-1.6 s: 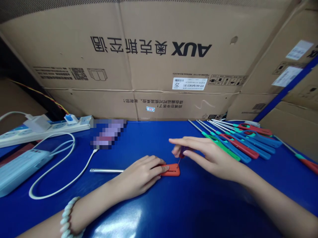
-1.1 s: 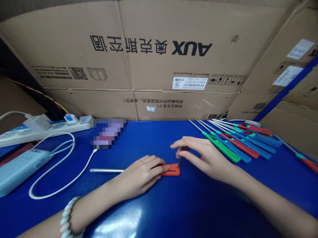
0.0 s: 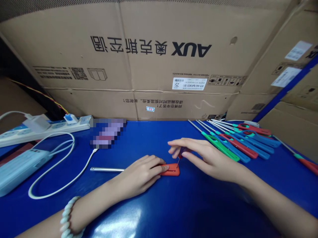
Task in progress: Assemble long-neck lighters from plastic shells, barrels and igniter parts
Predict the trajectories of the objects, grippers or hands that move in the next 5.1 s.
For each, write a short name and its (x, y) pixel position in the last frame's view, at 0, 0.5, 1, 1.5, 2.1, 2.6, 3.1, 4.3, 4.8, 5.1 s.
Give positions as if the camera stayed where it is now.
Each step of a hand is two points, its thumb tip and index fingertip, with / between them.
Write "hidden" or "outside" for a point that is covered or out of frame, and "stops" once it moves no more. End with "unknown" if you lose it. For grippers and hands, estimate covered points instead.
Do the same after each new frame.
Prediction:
small purple-handled screwdriver: (180, 155) (180, 153) (181, 153) (181, 154) (179, 152) (182, 150) (184, 151) (182, 141) (184, 144) (184, 144)
left hand: (160, 175)/(168, 172) (160, 174)/(168, 173) (161, 175)/(168, 173) (162, 176)/(169, 172) (161, 173)/(169, 170) (161, 172)/(168, 171) (160, 173)/(168, 170) (156, 171)/(171, 166) (160, 176)/(166, 171) (160, 177)/(168, 172)
right hand: (184, 154)/(169, 147) (181, 154)/(179, 154) (177, 157)/(178, 154) (176, 157)/(175, 152) (180, 152)/(174, 150) (179, 154)/(181, 151) (179, 156)/(183, 151) (186, 145)/(184, 144) (165, 183)/(158, 154) (169, 181)/(158, 162)

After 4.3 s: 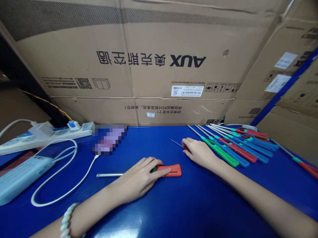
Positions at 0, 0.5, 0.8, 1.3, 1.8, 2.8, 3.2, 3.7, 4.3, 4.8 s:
red long-neck lighter: (168, 171) (167, 175) (170, 177) (205, 137) (210, 156) (215, 157) (215, 154) stops
small purple-handled screwdriver: (182, 146) (184, 149) (184, 149) (184, 149) (184, 149) (184, 149) (182, 145) (184, 142) (188, 143) (192, 144)
left hand: (157, 177)/(172, 171) (161, 181)/(167, 176) (161, 182)/(168, 177) (153, 175)/(165, 173) (154, 177)/(165, 175) (155, 174)/(166, 173) (151, 164)/(157, 159) (152, 165)/(157, 160) (153, 166)/(157, 150) (151, 163)/(155, 162)
right hand: (186, 150)/(184, 148) (166, 188)/(159, 160) (170, 186)/(158, 167) (207, 140)/(201, 133) (198, 149)/(201, 139) (199, 140)/(200, 126) (174, 156)/(172, 148) (182, 145)/(178, 143) (182, 145)/(177, 140) (170, 161)/(166, 157)

